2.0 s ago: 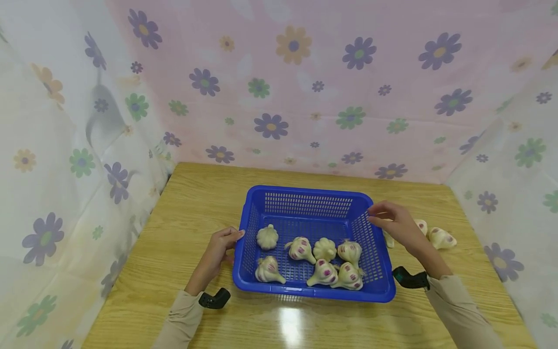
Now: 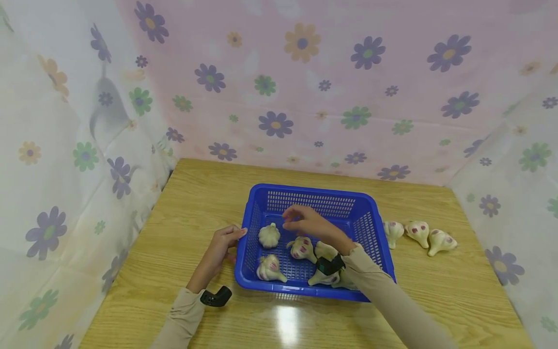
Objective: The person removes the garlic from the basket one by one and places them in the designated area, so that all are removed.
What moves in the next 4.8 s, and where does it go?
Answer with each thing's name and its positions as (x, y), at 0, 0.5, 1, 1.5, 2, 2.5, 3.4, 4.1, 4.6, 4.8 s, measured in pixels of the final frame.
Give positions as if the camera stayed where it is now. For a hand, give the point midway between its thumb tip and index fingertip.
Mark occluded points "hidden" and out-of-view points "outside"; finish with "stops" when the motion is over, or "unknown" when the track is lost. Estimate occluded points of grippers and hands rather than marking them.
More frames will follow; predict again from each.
white garlic bulb with purple spots: (269, 236) (269, 236) (267, 236) (265, 244) (267, 248) (273, 237) (325, 217) (383, 215) (406, 220) (413, 222)
right hand: (288, 223) (279, 227) (278, 232) (269, 236) (268, 245) (273, 234) (328, 213) (389, 209) (412, 214) (419, 216)

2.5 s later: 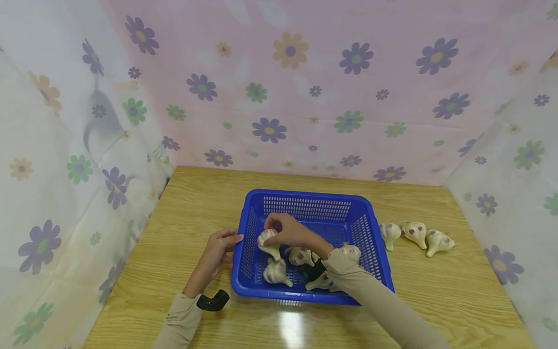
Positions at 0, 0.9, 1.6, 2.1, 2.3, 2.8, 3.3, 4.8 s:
white garlic bulb with purple spots: (269, 242) (319, 221) (378, 218) (401, 223) (408, 224) (418, 228) (437, 227) (470, 247)
right hand: (269, 239) (322, 217) (383, 211) (406, 216) (414, 217) (424, 222) (445, 220) (474, 241)

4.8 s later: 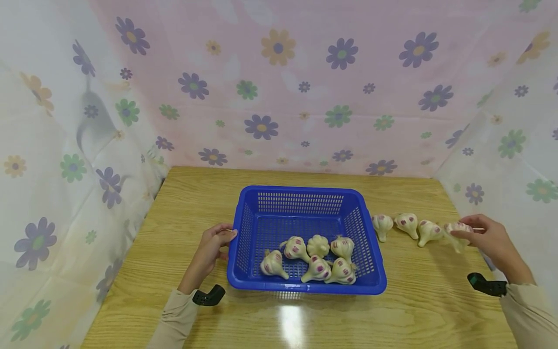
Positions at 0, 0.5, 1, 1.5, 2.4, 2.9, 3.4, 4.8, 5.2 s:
white garlic bulb with purple spots: (457, 234) (457, 237) (450, 238) (447, 241) stops
right hand: (462, 229) (463, 232) (456, 233) (454, 232) (422, 207) (377, 206) (351, 206) (291, 245) (291, 248)

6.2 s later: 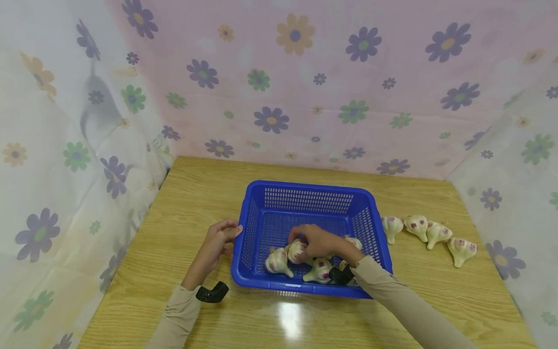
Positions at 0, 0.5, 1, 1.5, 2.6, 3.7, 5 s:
white garlic bulb with purple spots: (298, 251) (309, 230) (332, 224) (354, 225) (376, 228) (403, 259) (402, 265)
right hand: (297, 254) (310, 233) (335, 226) (355, 225) (383, 223) (409, 248) (393, 231)

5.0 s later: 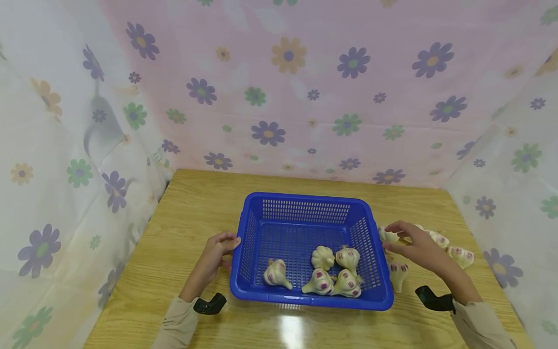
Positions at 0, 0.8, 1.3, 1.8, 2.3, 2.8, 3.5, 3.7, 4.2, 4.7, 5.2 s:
white garlic bulb with purple spots: (276, 273) (276, 273) (276, 273) (270, 278) (274, 272) (288, 255) (323, 239) (332, 238) (354, 239) (374, 243) (400, 249)
right hand: (389, 239) (310, 252) (284, 269) (272, 281) (278, 276) (290, 260) (326, 242) (335, 241) (358, 239) (379, 242) (404, 248)

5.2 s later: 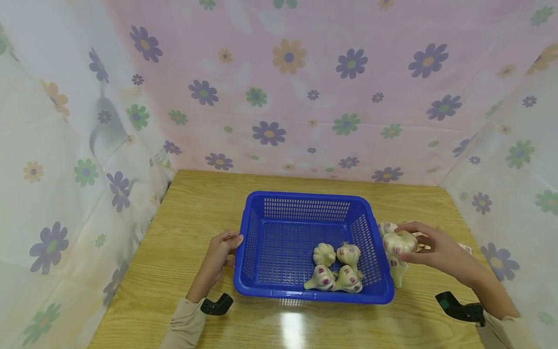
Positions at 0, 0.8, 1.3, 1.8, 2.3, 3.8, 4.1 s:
white garlic bulb with purple spots: (399, 243) (425, 256) (430, 264) (423, 271) (422, 271) (420, 275) (420, 275)
right hand: (403, 242) (432, 250) (436, 260) (431, 265) (430, 263) (392, 231) (365, 230)

